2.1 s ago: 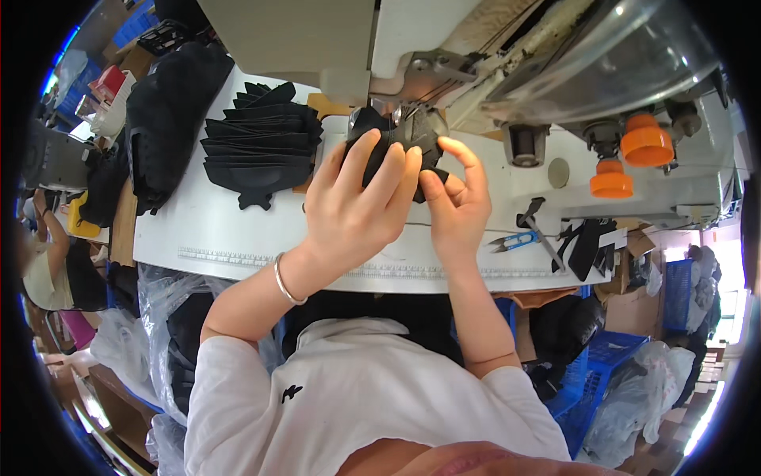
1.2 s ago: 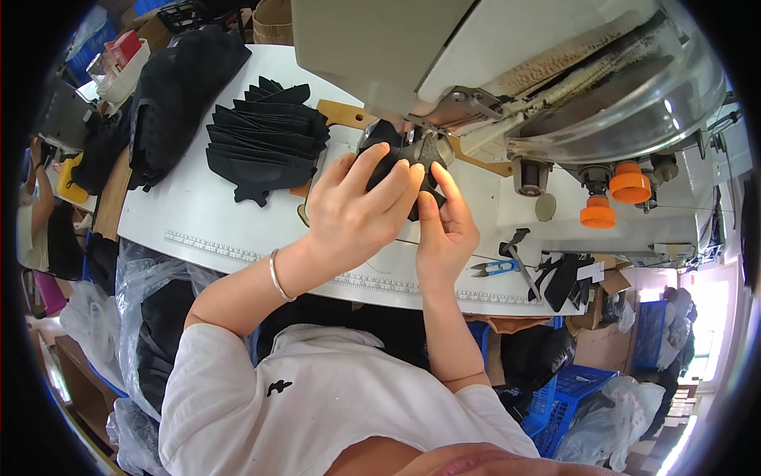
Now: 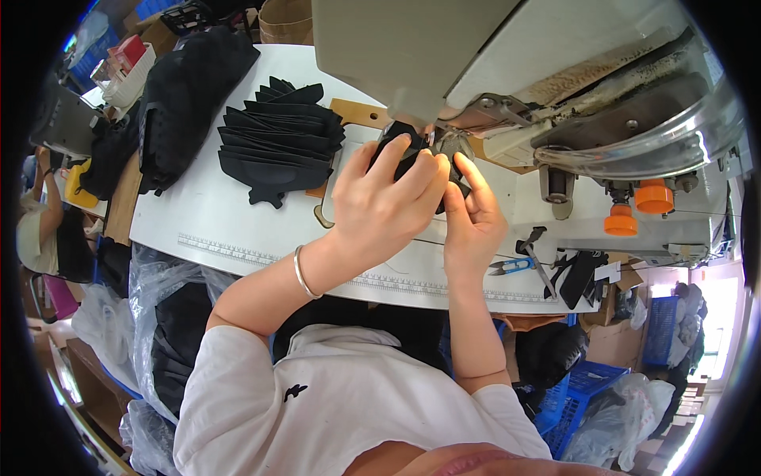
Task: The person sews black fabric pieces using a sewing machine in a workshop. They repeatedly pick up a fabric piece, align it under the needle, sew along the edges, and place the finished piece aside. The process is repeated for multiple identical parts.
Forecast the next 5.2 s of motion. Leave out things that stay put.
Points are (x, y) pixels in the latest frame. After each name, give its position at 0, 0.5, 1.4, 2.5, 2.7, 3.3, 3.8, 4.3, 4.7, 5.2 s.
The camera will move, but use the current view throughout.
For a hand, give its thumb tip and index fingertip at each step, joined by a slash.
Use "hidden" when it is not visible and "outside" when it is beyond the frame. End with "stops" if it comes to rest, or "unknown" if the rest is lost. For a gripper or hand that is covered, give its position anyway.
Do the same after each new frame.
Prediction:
black fabric shoe upper: (416, 161) (396, 162) (400, 148) (406, 143) (410, 154) (421, 172) (426, 180) (396, 187) (385, 186) (381, 183)
left hand: (418, 185)/(434, 159) (433, 190)/(431, 164) (419, 168)/(427, 158) (397, 181)/(424, 157) (391, 175)/(421, 153) (402, 186)/(427, 159) (397, 178)/(421, 154) (390, 164)/(418, 149) (390, 155)/(411, 146) (383, 142)/(409, 133)
right hand: (442, 187)/(456, 157) (477, 183)/(478, 159) (477, 141)/(478, 131) (484, 168)/(482, 159) (491, 179)/(462, 147) (487, 187)/(455, 151) (482, 198)/(457, 155) (457, 207)/(454, 165) (450, 204)/(450, 160) (448, 192)/(450, 153)

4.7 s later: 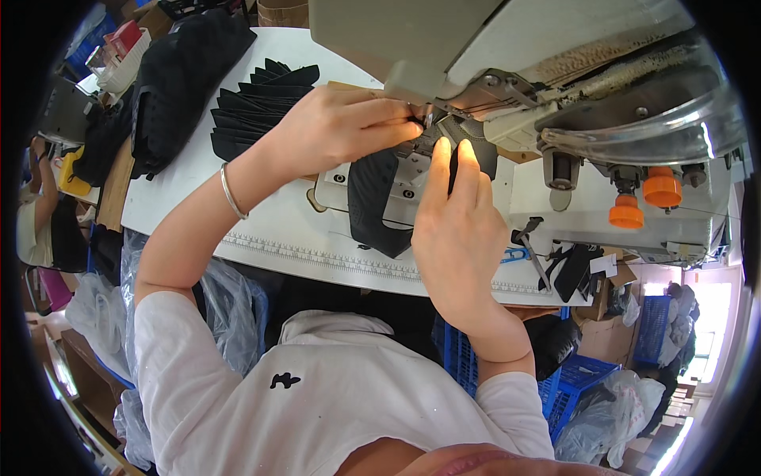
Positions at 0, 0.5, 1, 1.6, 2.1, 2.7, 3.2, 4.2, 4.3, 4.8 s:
black fabric shoe upper: (380, 169) (377, 166) (379, 163) (408, 162) (405, 161) (403, 146) (406, 150) (413, 166) stops
left hand: (387, 138)/(409, 129) (380, 124)/(407, 116) (376, 122)/(403, 113) (401, 160)/(419, 144) (402, 159)/(418, 145) (410, 158)/(423, 150) (365, 131)/(378, 126) (398, 166)/(423, 148) stops
right hand: (447, 190)/(448, 145) (446, 177)/(449, 137) (447, 180)/(445, 136) (457, 140)/(463, 125) (457, 137)/(464, 123) (462, 123)/(471, 106) (470, 145)/(475, 132) (448, 162)/(450, 130) stops

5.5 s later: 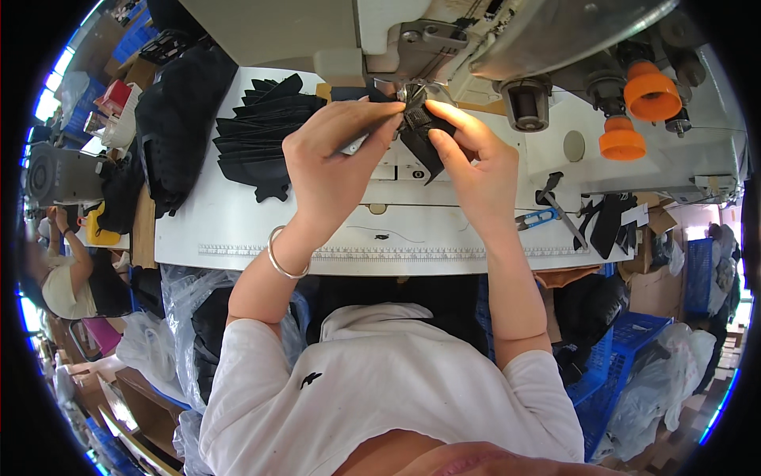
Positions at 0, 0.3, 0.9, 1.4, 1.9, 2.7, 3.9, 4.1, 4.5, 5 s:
black fabric shoe upper: (407, 121) (398, 148) (399, 146) (406, 142) (401, 138) (390, 137) (394, 135) (389, 128) stops
left hand: (390, 126)/(394, 107) (400, 148)/(413, 126) (394, 156)/(414, 138) (400, 154)/(415, 139) (395, 147)/(410, 132) (381, 145)/(400, 127) (393, 169)/(400, 123) (395, 151)/(404, 120) (393, 146)/(401, 122) (394, 144)/(408, 114)
right hand: (432, 138)/(431, 106) (434, 135)/(428, 107) (433, 132)/(426, 104) (440, 147)/(438, 110) (436, 143)/(437, 106) (418, 155)/(428, 109) (416, 155)/(427, 105) (411, 151)/(425, 102) stops

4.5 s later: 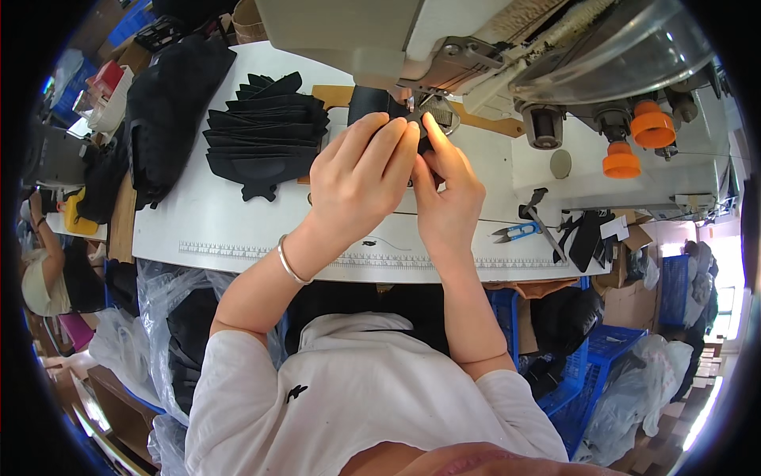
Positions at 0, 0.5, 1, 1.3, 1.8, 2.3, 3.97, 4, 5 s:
black fabric shoe upper: (388, 129) (390, 130) (396, 128) (397, 130) (397, 126) (398, 126) (406, 148) (407, 149) (377, 142)
left hand: (393, 153)/(405, 130) (394, 151)/(413, 122) (384, 151)/(410, 124) (397, 153)/(411, 127) (405, 154)/(411, 133) (394, 154)/(409, 129) (394, 126)/(399, 116) (394, 124)/(399, 115) (351, 108)/(373, 84)
right hand: (406, 159)/(424, 114) (405, 158)/(434, 117) (407, 161)/(427, 156) (432, 169)/(435, 149) (434, 142)/(431, 115) (432, 144)/(432, 119) (431, 130)/(431, 111) (431, 130)/(431, 112) (387, 161)/(390, 130)

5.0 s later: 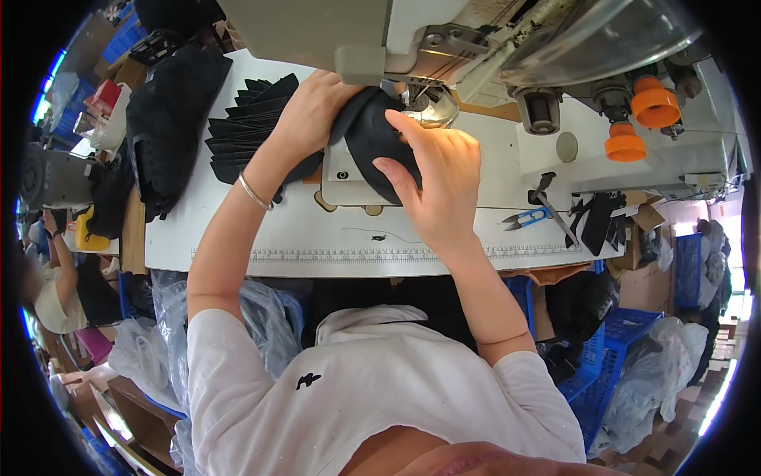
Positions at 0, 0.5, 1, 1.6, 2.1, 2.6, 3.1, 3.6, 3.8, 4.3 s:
black fabric shoe upper: (378, 137) (405, 144) (405, 145) (412, 146) (407, 143) (413, 136) (421, 131) (425, 130) stops
left hand: (351, 105)/(370, 80) (364, 131)/(391, 102) (359, 130)/(389, 103) (373, 133)/(391, 103) (355, 130)/(384, 102) (407, 165)/(417, 131) (430, 163)/(428, 130) (438, 162)/(428, 131) (441, 159)/(426, 129) (441, 149)/(426, 124)
right hand: (389, 156)/(389, 125) (430, 133)/(424, 115) (430, 133)/(424, 113) (433, 132)/(426, 110) (429, 138)/(426, 113) (448, 124)/(436, 94) (448, 116)/(455, 104) (452, 113)/(462, 100) (454, 110)/(461, 99) (461, 118)/(461, 101)

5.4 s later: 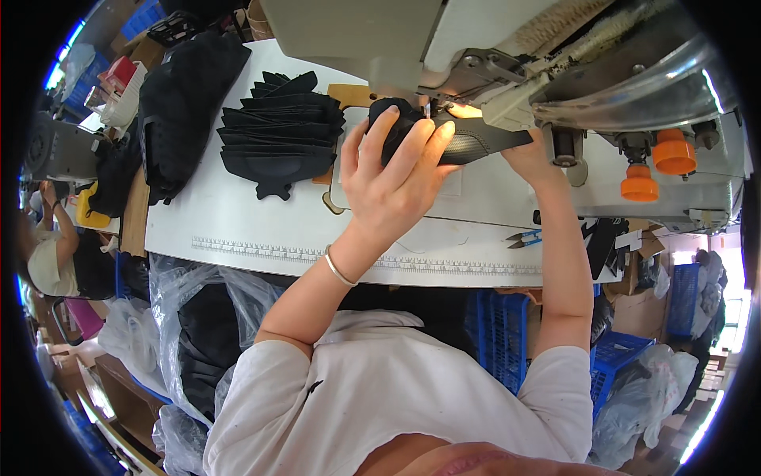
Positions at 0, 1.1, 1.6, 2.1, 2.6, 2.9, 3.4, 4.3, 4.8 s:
black fabric shoe upper: (438, 134) (437, 142) (434, 146) (433, 155) (440, 167) (438, 169) stops
left hand: (448, 161)/(438, 132) (421, 154)/(430, 131) (412, 161)/(428, 131) (405, 163)/(423, 131) (405, 147)/(422, 128) (413, 152)/(421, 131) (401, 153)/(418, 129) (401, 144)/(411, 133) (401, 142)/(413, 126)
right hand: (484, 136)/(485, 120) (475, 161)/(461, 133) (469, 175)/(454, 133) (445, 192)/(447, 138) (451, 173)/(443, 136) (448, 180)/(440, 159) (443, 216)/(439, 190) (432, 213)/(428, 201) (443, 200)/(438, 193)

